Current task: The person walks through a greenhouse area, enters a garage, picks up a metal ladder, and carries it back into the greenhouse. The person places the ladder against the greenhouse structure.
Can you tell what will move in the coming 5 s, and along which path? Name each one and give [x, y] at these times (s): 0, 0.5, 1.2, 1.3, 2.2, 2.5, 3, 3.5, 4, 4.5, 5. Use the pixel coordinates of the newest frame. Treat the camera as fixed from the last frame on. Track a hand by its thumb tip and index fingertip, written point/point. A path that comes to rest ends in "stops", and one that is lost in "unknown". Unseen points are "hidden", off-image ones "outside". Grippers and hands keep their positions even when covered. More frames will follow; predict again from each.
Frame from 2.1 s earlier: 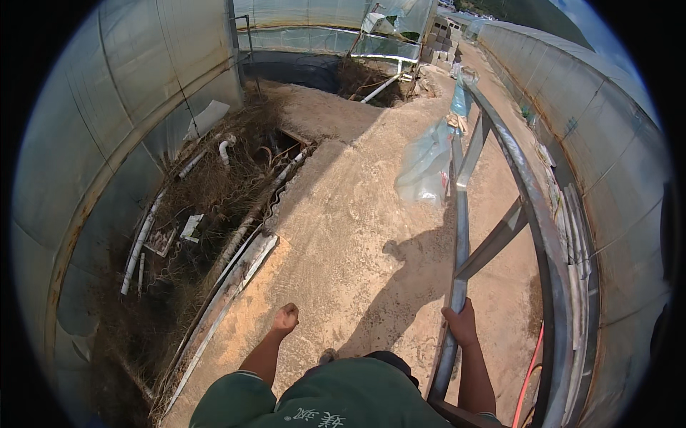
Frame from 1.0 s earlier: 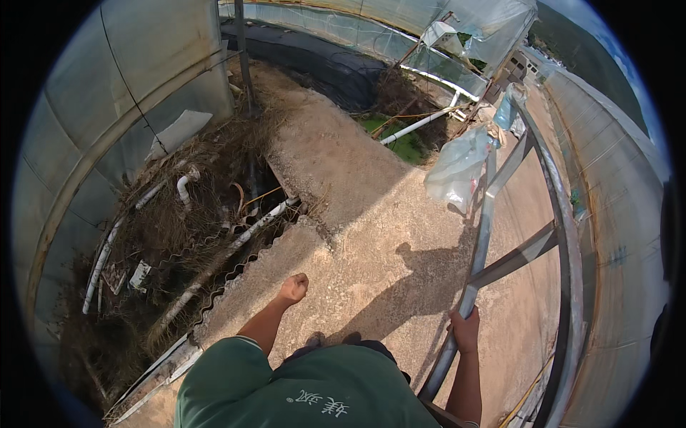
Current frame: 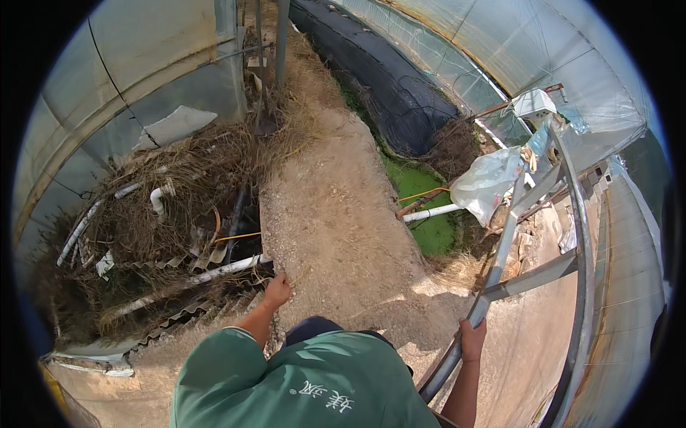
metal ladder with plastic-wrapped tip: [533, 278] [495, 148] [423, 51] [421, 49] [359, 5] outside outside outside outside outside outside
left hand: [283, 284]/[284, 285] [295, 214]/[296, 216] [292, 112]/[293, 113] [293, 113]/[293, 113] [296, 46]/[296, 45] [296, 4]/[294, 4] outside outside [252, 1]/[251, 1] [248, 6]/[249, 5] [243, 10]/[243, 10]
right hand: [463, 320]/[470, 318] [456, 182]/[461, 181] [406, 77]/[408, 78] [404, 75]/[406, 76] [350, 21]/[352, 21] [333, 12]/[335, 12] outside outside outside outside outside

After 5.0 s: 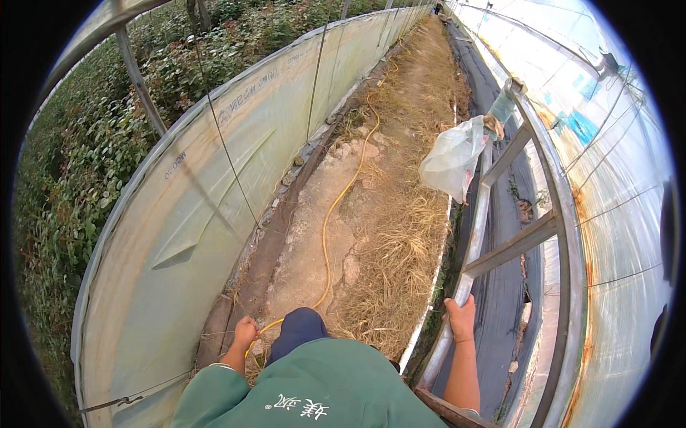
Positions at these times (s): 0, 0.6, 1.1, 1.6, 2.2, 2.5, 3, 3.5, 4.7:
metal ladder with plastic-wrapped tip: [514, 246] [506, 131] [498, 90] [478, 63] [467, 51] [464, 48] [461, 40] [464, 38] [460, 31]
left hand: [252, 326]/[256, 325] [346, 164]/[349, 164] [358, 124]/[361, 124] [376, 87]/[377, 87] [382, 66]/[383, 67] [386, 63]/[386, 63] [402, 47]/[402, 47] [406, 47]/[407, 47] [416, 38]/[417, 37]
right hand: [450, 301]/[456, 296] [471, 162]/[476, 164] [474, 108]/[477, 110] [461, 77]/[463, 78] [453, 59]/[456, 61] [452, 56]/[455, 58] [451, 46]/[452, 48] [454, 43]/[456, 45] [453, 35]/[455, 36]

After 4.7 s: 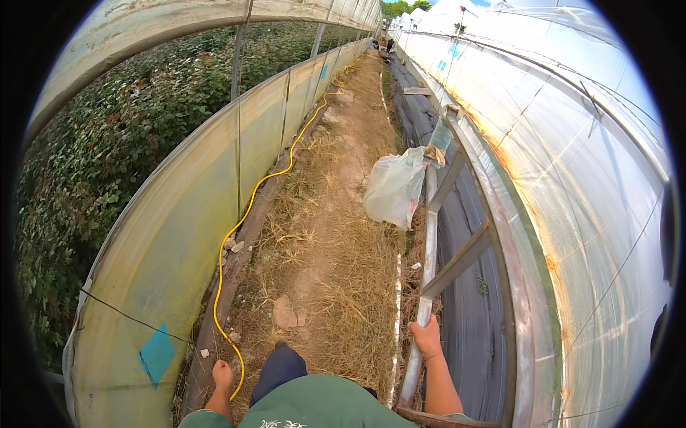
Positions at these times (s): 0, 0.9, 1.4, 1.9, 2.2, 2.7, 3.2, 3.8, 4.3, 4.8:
metal ladder with plastic-wrapped tip: [459, 263] [422, 130] [412, 103] [405, 89] [408, 79] [403, 72] [402, 67] [397, 63] [395, 58] [398, 56]
left hand: [225, 366]/[227, 369] [284, 197]/[286, 196] [306, 153]/[307, 152] [323, 114]/[324, 113] [325, 110]/[326, 109] [338, 93]/[339, 92] [343, 85]/[344, 84] [347, 80]/[348, 79] [351, 67]/[352, 66] [357, 67]/[357, 66]
right hand: [412, 323]/[419, 319] [400, 155]/[405, 157] [397, 122]/[400, 123] [393, 101]/[395, 103] [396, 90]/[398, 92] [394, 81]/[396, 82] [393, 75]/[395, 76] [390, 68]/[392, 69] [388, 63]/[390, 65] [391, 61]/[392, 62]

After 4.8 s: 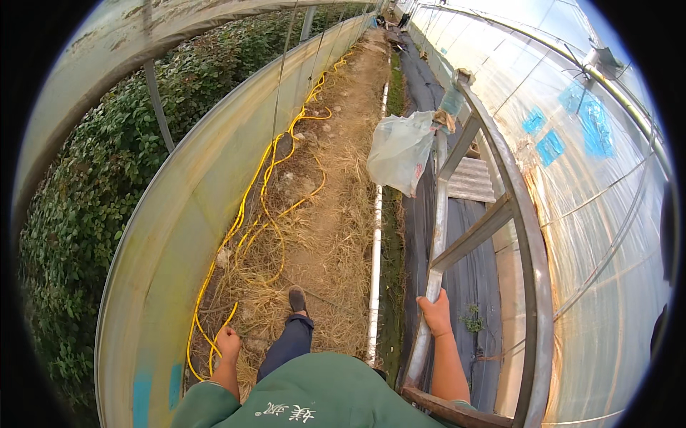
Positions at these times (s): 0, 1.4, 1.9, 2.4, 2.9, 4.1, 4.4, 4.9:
metal ladder with plastic-wrapped tip: [472, 236] [415, 75] [406, 62] [408, 54] [405, 45] [397, 32] stops
left hand: [231, 336]/[231, 336] [299, 125]/[300, 125] [318, 92]/[318, 91] [328, 83]/[329, 83] [344, 59]/[344, 58] [351, 45]/[351, 45] [352, 43]/[352, 43] [356, 42]/[356, 42]
right hand: [420, 297]/[428, 292] [397, 94]/[400, 96] [391, 75]/[394, 77] [395, 64]/[398, 66] [394, 53]/[396, 55] [389, 38]/[391, 39] stops

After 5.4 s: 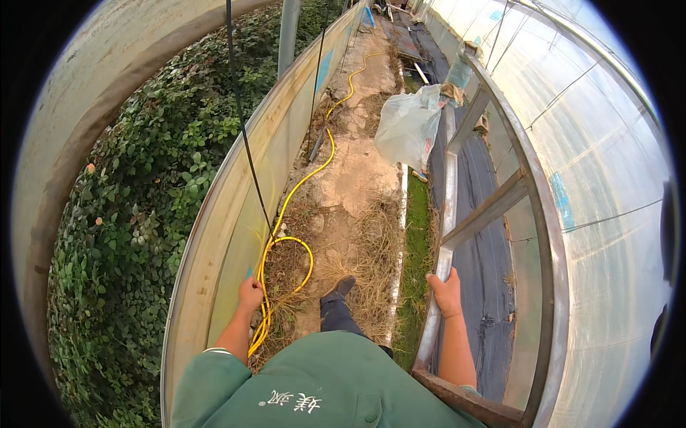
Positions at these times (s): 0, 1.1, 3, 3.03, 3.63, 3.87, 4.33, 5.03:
metal ladder with plastic-wrapped tip: [486, 213] [455, 69] [422, 17] [422, 17] [415, 1] [419, 3] [423, 10] [423, 7]
left hand: [257, 292]/[258, 291] [324, 112]/[325, 111] [363, 30]/[364, 29] [363, 30]/[364, 29] [381, 25]/[381, 25] [397, 22]/[398, 25] [405, 22]/[406, 26] [410, 16]/[410, 17]
right hand: [429, 275]/[437, 272] [432, 90]/[437, 94] [411, 18]/[414, 24] [410, 18]/[414, 24] [411, 5]/[408, 6] [412, 6]/[412, 8] [412, 7]/[415, 9] outside

